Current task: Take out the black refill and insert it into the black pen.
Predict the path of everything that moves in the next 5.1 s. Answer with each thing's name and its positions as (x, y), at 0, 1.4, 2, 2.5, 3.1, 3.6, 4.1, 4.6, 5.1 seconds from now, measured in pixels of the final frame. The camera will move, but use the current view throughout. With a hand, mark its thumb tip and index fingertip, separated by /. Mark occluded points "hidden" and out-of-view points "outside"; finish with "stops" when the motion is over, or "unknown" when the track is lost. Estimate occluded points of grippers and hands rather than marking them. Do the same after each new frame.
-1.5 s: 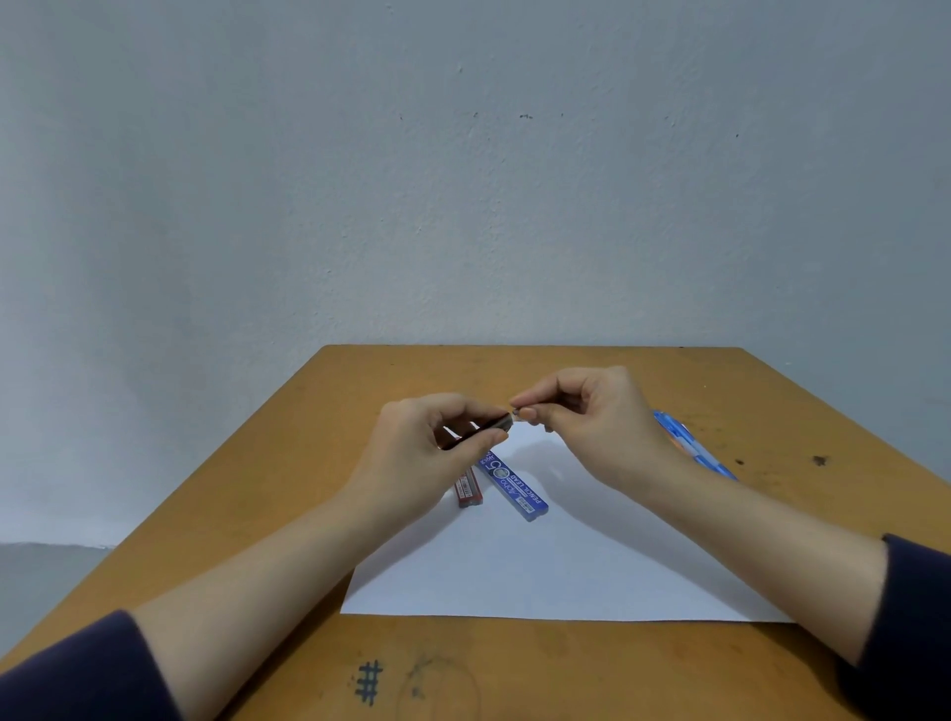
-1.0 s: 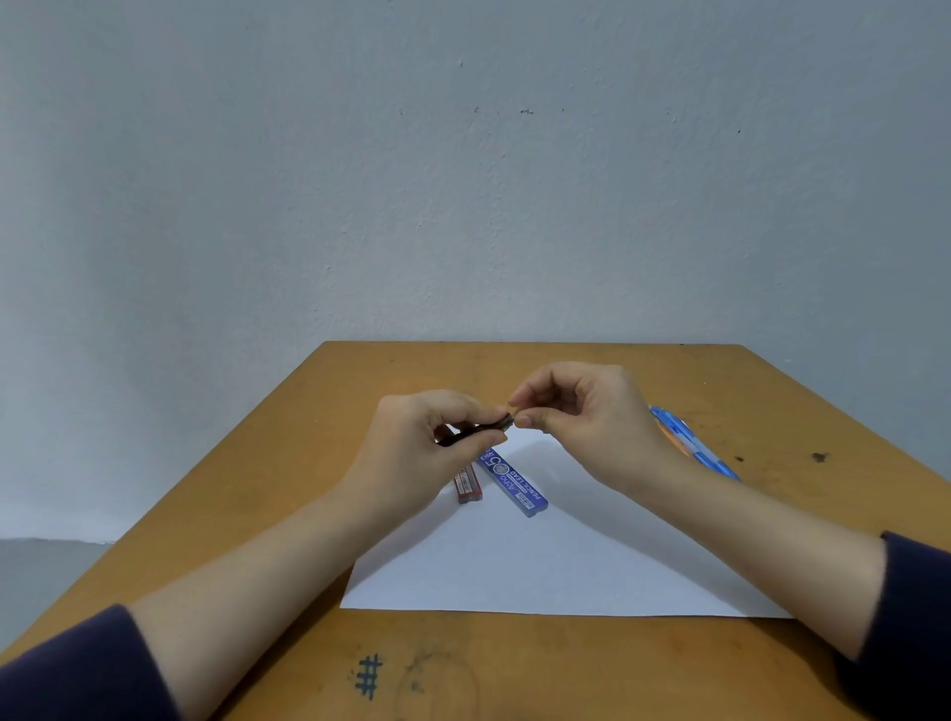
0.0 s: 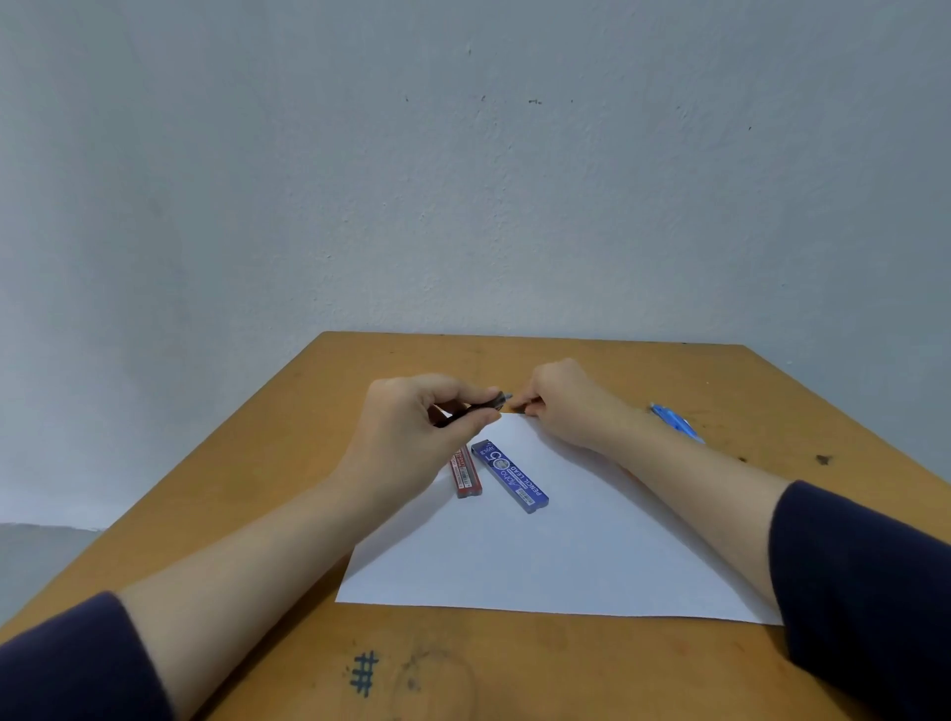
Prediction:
black mechanical pencil: (464, 413) (452, 409) (478, 398) (569, 419) (584, 429) (583, 426) (582, 422) (557, 425) (569, 387)
small gray pencil cap: hidden (498, 388) (530, 350) (601, 346) (623, 350) (625, 350) (622, 349) (587, 330) (555, 313)
left hand: (489, 415)/(498, 395) (484, 410)/(492, 398) (484, 411)/(496, 374) (522, 414)/(556, 489) (500, 385)/(602, 502) (500, 386)/(600, 512) (502, 394)/(593, 510) (535, 461)/(544, 474) (522, 439)/(529, 445)
right hand: (531, 401)/(507, 406) (502, 392)/(490, 373) (514, 367)/(507, 359) (596, 337)/(580, 355) (605, 341)/(621, 373) (608, 337)/(622, 372) (612, 331)/(615, 366) (563, 322)/(546, 344) (543, 357)/(539, 351)

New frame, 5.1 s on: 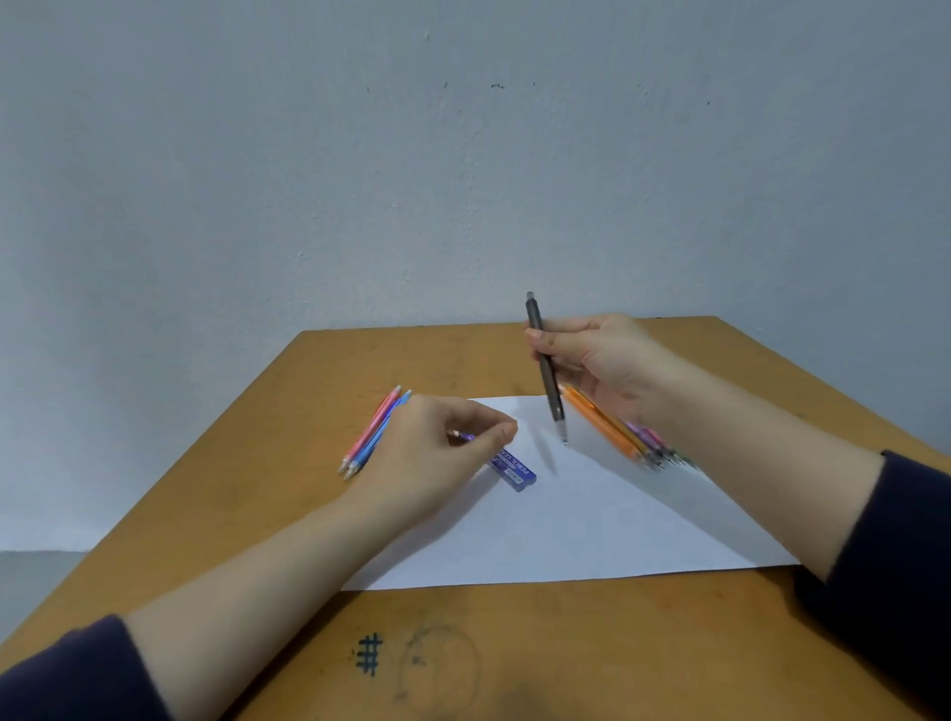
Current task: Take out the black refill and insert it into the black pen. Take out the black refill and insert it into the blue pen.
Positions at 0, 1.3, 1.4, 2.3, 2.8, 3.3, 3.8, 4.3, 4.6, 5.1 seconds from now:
black mechanical pencil: (545, 366) (605, 433) stops
blue mechanical pencil: (377, 436) (398, 409) (399, 407) (456, 393) (461, 392) (463, 389) (448, 382) (450, 387) (450, 389) (461, 397)
small clear pencil cap: hidden hidden hidden (495, 365) (514, 374) (521, 372) (538, 398) (531, 424) stops
small white eraser plug: hidden hidden hidden hidden hidden hidden (498, 362) (500, 370) (501, 372) (516, 382)
small gray pencil cap: (530, 296) (549, 384) (550, 390) hidden hidden hidden hidden hidden hidden hidden
left hand: (507, 421)/(514, 426) (417, 403)/(413, 378) (400, 409)/(390, 398) (449, 398)/(456, 383) (449, 394)/(465, 369) (453, 396)/(468, 370) (434, 387)/(450, 362) (437, 389)/(451, 366) (436, 392)/(453, 370) (449, 401)/(465, 377)
right hand: (522, 340)/(517, 335) (484, 413)/(473, 383) (481, 428)/(472, 398) (516, 364)/(516, 338) (520, 374)/(506, 367) (524, 368)/(515, 366) (552, 381)/(530, 386) (530, 409)/(512, 417) (532, 393)/(513, 393) (523, 379)/(517, 377)

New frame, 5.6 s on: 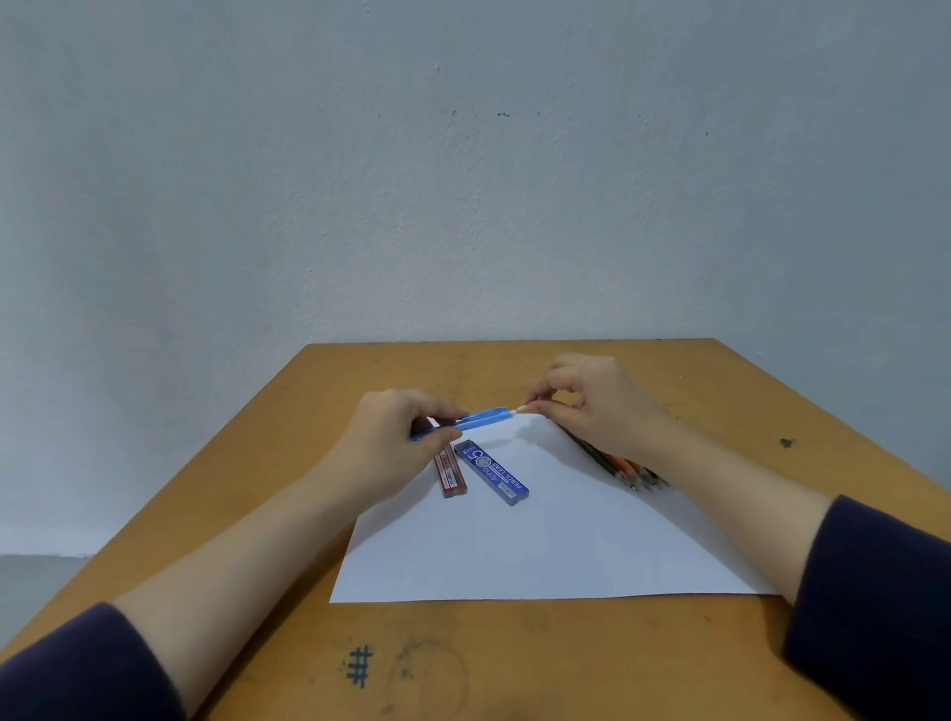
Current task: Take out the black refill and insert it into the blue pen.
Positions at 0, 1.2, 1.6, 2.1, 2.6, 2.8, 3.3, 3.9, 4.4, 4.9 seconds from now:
blue mechanical pencil: (461, 424) (469, 404) (508, 440) (560, 491) (565, 501) stops
blue lead refill case: (492, 471) (492, 471) (492, 471) (492, 471) (492, 471) (492, 471) (489, 470) (499, 445) (483, 414) (484, 422)
small white eraser plug: (522, 409) (538, 447) stops
left hand: (451, 426)/(465, 407) (460, 416)/(474, 392) (493, 417)/(505, 417) (489, 464)/(464, 405) (498, 476)/(460, 451) (495, 479)/(449, 450) (443, 442)/(434, 454) (451, 407)/(460, 399) (448, 402)/(458, 385) (443, 393)/(455, 372)
right hand: (529, 405)/(526, 405) (513, 380)/(513, 363) (513, 384)/(510, 372) (551, 433)/(549, 429) (550, 443)/(550, 442) (552, 429)/(550, 434) (469, 462)/(480, 445) (492, 462)/(505, 451) (485, 426)/(466, 404) (465, 419)/(455, 410)

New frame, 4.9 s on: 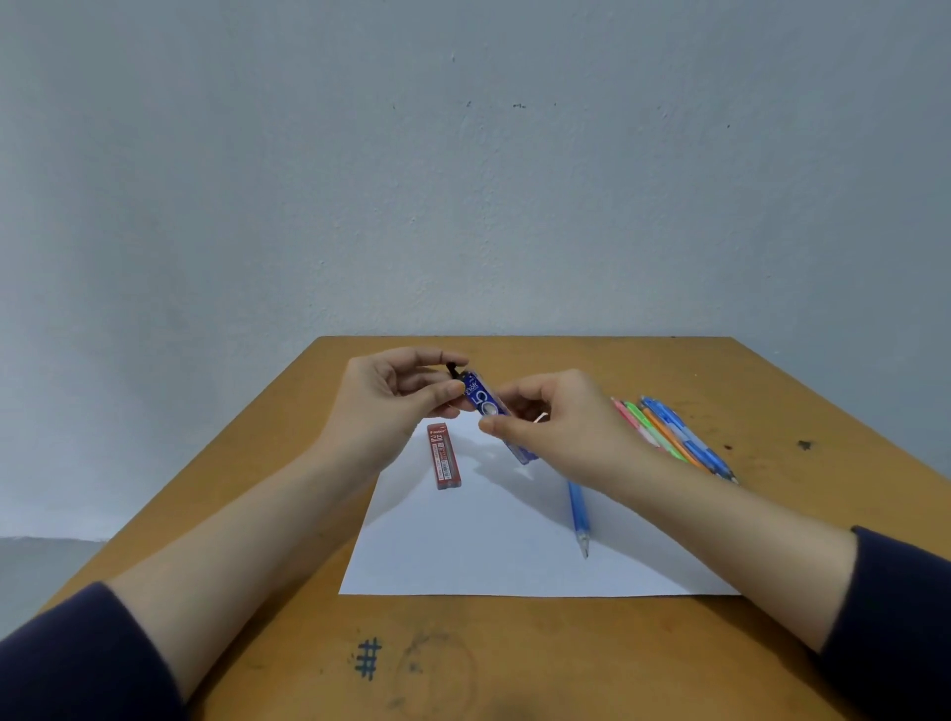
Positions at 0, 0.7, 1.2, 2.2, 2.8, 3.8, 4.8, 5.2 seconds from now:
blue lead refill case: (496, 416) (532, 369) (521, 374) (512, 374) (512, 376) (524, 368) (540, 369) (536, 367)
left hand: (456, 386)/(468, 365) (432, 362)/(497, 398) (432, 364)/(514, 416) (430, 369)/(509, 413) (470, 387)/(508, 413) (456, 391)/(464, 397) (443, 362)/(449, 363) (437, 355)/(441, 344)
right hand: (477, 413)/(467, 404) (531, 377)/(513, 344) (538, 366)/(503, 348) (547, 370)/(497, 336) (549, 372)/(501, 354) (545, 372)/(515, 341) (528, 378)/(526, 308) (527, 378)/(526, 308)

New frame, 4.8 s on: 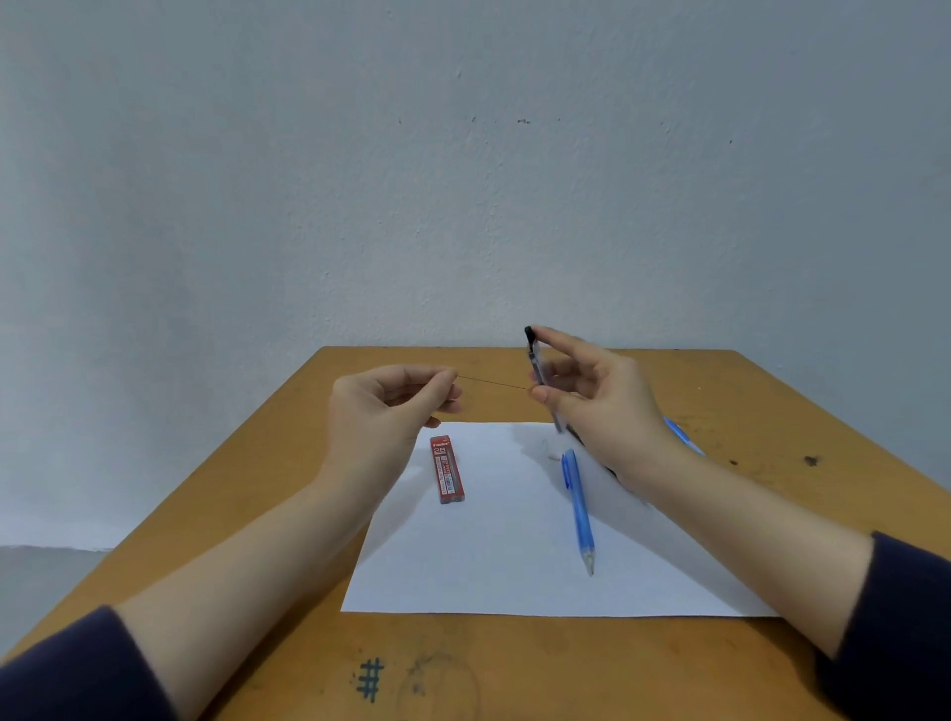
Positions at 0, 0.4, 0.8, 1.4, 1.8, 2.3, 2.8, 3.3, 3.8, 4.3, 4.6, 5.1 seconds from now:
blue mechanical pencil: (580, 510) (580, 510) (580, 510) (580, 510) (580, 510) (580, 510) (580, 510) (580, 510) (567, 489) (499, 400) (469, 393) (478, 399)
blue lead refill case: (545, 384) (541, 382) (535, 388) (510, 451) (479, 486) (490, 487) stops
thin pencil lead: (487, 382) (480, 370) (472, 368) (453, 358) (454, 364) (478, 384) (495, 388) (544, 384) (554, 377) (565, 356) (550, 366) (549, 378)
left hand: (448, 375)/(453, 376) (441, 368)/(446, 357) (436, 365)/(443, 355) (417, 353)/(423, 344) (421, 356)/(425, 347) (442, 375)/(445, 369) (475, 390)/(481, 374) (585, 449)/(565, 452) (580, 470)/(546, 483) (486, 409)/(492, 395) (454, 400)/(468, 376) (462, 408)/(481, 381)
right hand: (532, 391)/(530, 322) (531, 392)/(530, 322) (533, 385)/(528, 341) (504, 452)/(486, 411) (482, 468)/(469, 430) (515, 384)/(503, 372) (512, 391)/(509, 389) (563, 379)/(549, 379) (581, 375)/(562, 374) (577, 362)/(563, 358) (569, 365)/(556, 367) (565, 377)/(551, 374)

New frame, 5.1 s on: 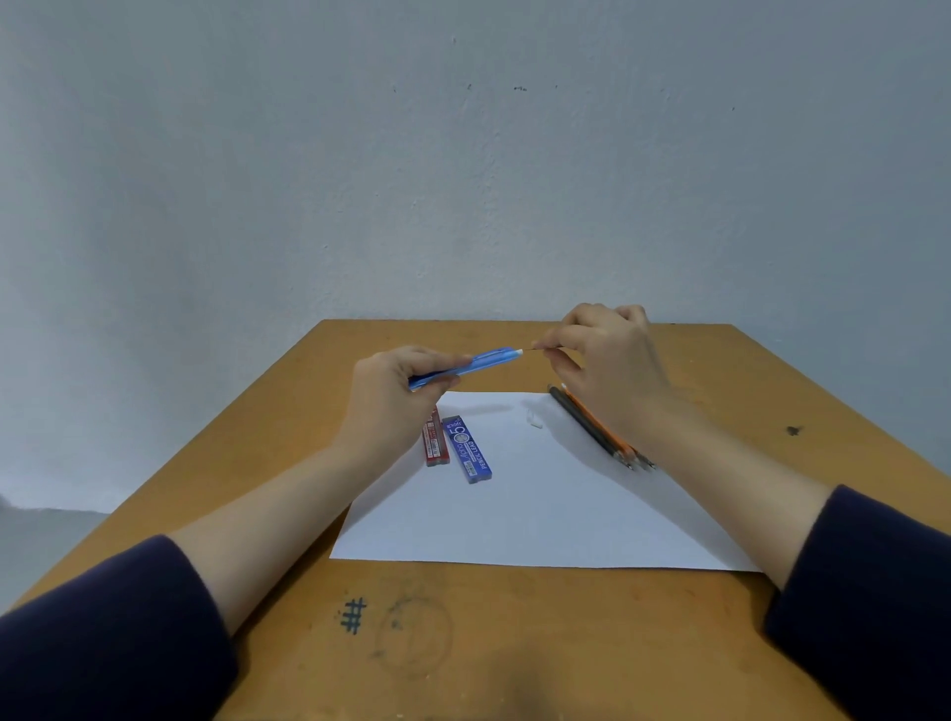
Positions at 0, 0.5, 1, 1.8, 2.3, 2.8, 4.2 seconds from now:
small white eraser plug: (536, 424) (536, 424) (536, 424) (536, 424) (536, 424) (536, 424) (538, 365)
right hand: (550, 347)/(537, 344) (556, 343)/(541, 342) (560, 340)/(544, 338) (538, 348)/(527, 345) (535, 351)/(546, 297) (534, 370)/(508, 322) (538, 356)/(539, 361)

